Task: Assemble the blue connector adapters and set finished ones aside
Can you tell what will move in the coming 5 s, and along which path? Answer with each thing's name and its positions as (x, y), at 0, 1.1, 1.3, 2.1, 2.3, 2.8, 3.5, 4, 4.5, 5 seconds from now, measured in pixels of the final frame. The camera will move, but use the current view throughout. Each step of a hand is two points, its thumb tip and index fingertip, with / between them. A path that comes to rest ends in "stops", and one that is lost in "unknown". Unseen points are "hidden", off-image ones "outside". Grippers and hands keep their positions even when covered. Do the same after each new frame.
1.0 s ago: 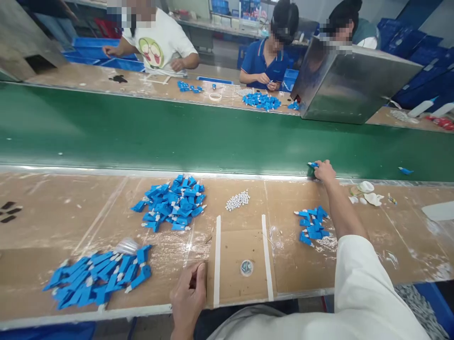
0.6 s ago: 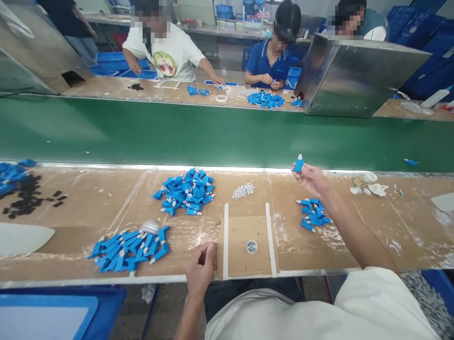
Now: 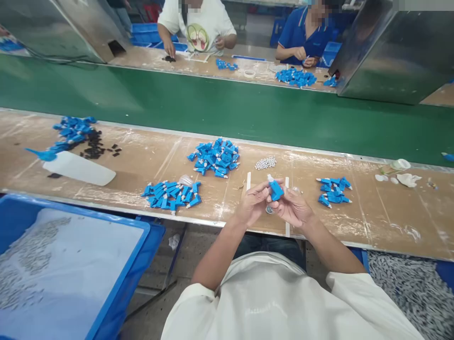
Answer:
blue connector adapter with white tip: (275, 190) (246, 192) (246, 192) (252, 198) (258, 203) (265, 211) (265, 212) (264, 213) (260, 212) (250, 208)
thin wooden applicator stick: hidden (276, 203) (276, 205) (277, 202) (278, 201) (276, 201) (272, 204) (271, 205) (276, 201) (275, 186)
left hand: (271, 191)/(280, 184) (244, 191)/(247, 190) (245, 191)/(247, 192) (252, 196)/(251, 196) (258, 202)/(257, 199) (265, 207)/(268, 209) (264, 208)/(267, 211) (262, 208)/(268, 211) (259, 209)/(264, 212) (249, 205)/(252, 202)
right hand: (282, 190)/(273, 191) (270, 204)/(267, 204) (274, 205)/(270, 206) (275, 202)/(274, 203) (281, 198)/(280, 198) (283, 198)/(279, 200) (276, 204)/(270, 203) (276, 207)/(268, 208) (284, 199)/(280, 198) (278, 188)/(275, 185)

